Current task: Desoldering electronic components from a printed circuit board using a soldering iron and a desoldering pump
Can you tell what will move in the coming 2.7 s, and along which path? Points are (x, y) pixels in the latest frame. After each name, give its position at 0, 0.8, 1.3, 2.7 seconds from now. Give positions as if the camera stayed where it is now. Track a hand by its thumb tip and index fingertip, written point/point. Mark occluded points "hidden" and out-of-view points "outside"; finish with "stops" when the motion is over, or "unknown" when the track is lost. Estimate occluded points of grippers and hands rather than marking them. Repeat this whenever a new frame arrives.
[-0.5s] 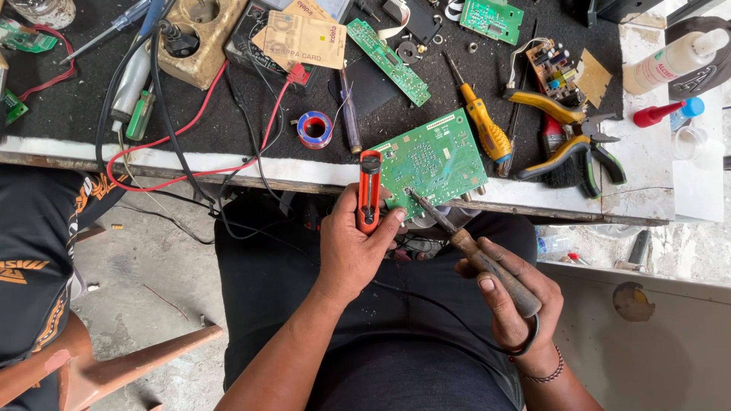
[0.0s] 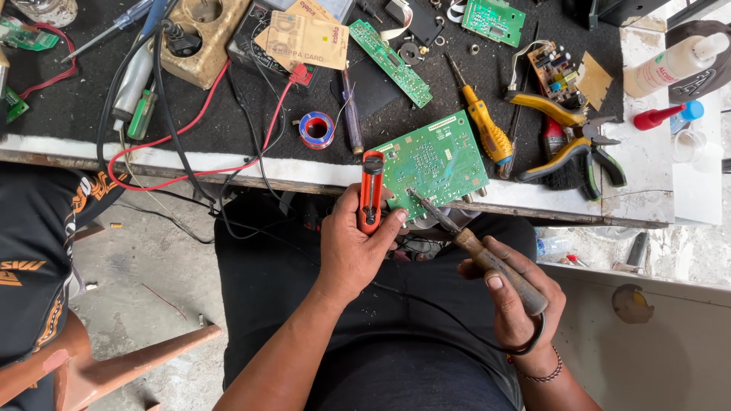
wooden-handled soldering iron: (483, 257) (480, 259) (478, 260) (515, 256)
right hand: (491, 277)/(490, 240) (484, 280)/(486, 246) (481, 280)/(483, 248) (520, 283)/(529, 243)

